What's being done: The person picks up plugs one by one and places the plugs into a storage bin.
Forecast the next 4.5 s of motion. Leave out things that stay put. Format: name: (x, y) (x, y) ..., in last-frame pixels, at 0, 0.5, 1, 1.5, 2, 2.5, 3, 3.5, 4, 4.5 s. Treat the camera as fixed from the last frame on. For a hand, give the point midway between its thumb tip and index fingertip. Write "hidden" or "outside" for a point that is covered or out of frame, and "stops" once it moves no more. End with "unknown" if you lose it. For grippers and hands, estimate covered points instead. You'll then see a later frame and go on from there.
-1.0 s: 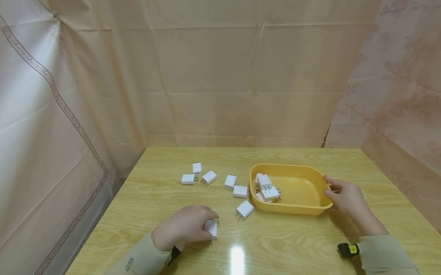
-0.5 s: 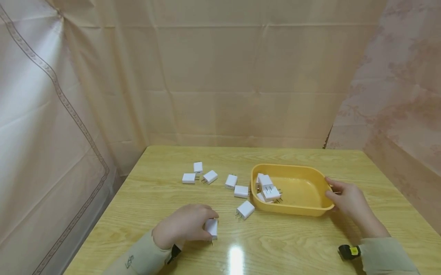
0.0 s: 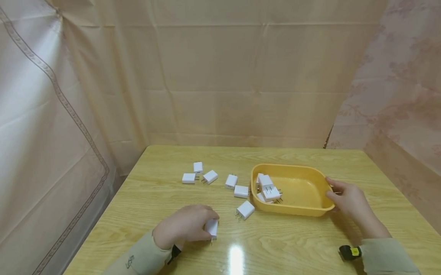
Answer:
white plug adapter: (212, 228) (212, 224) (212, 212) (216, 200) (227, 188) (238, 180) (245, 174) (255, 171) (265, 169) (275, 169)
left hand: (216, 228) (215, 224) (215, 212) (220, 201) (230, 188) (241, 181) (248, 176) (258, 172) (268, 169) (278, 168)

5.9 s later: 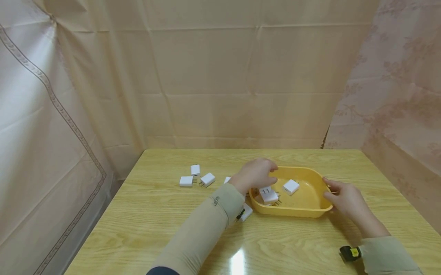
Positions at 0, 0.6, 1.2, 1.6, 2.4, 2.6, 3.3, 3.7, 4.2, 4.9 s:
left hand: (279, 174) (269, 175) (264, 178) (258, 181) (248, 184) (247, 186) (247, 193) (248, 199) (248, 206) (242, 213)

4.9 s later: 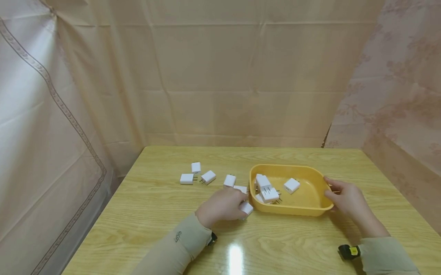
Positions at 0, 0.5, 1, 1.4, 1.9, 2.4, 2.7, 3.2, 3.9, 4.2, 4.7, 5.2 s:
white plug adapter: (246, 209) (245, 209) (245, 209) (245, 209) (245, 207) (244, 202) (244, 195) (243, 189) (253, 184) (259, 182) (271, 181) (283, 182)
left hand: (243, 211) (246, 210) (245, 210) (244, 209) (245, 207) (247, 202) (246, 196) (245, 189) (256, 184) (262, 182) (272, 181) (282, 185)

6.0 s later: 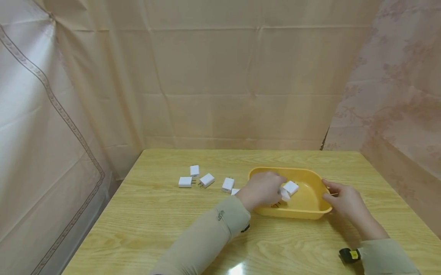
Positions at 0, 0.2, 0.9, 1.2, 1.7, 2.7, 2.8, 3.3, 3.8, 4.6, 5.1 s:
white plug adapter: (285, 195) (299, 201) stops
left hand: (284, 189) (284, 190) (279, 186) (273, 182) (263, 176) (233, 169) (232, 169) (224, 170) (215, 171) (207, 171) (200, 175)

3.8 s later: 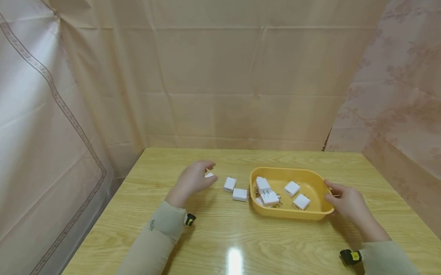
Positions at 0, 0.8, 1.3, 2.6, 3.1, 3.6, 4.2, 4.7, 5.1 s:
white plug adapter: hidden hidden hidden (192, 182) (192, 182) (194, 181) (200, 178) (208, 175) (216, 171)
left hand: (217, 171) (209, 171) (202, 174) (192, 180) (193, 180) (195, 178) (202, 176) (209, 173) (217, 171)

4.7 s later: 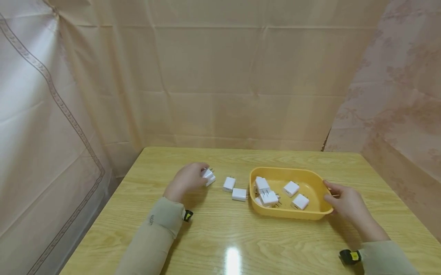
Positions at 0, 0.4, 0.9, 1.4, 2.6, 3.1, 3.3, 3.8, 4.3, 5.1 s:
white plug adapter: (207, 174) (215, 171) (226, 170) (238, 171) (267, 181) (280, 188) (283, 190) (287, 196) (288, 204) (288, 204)
left hand: (209, 172) (216, 170) (227, 169) (239, 170) (268, 182) (278, 189) (281, 192) (283, 196) (287, 198) (281, 193)

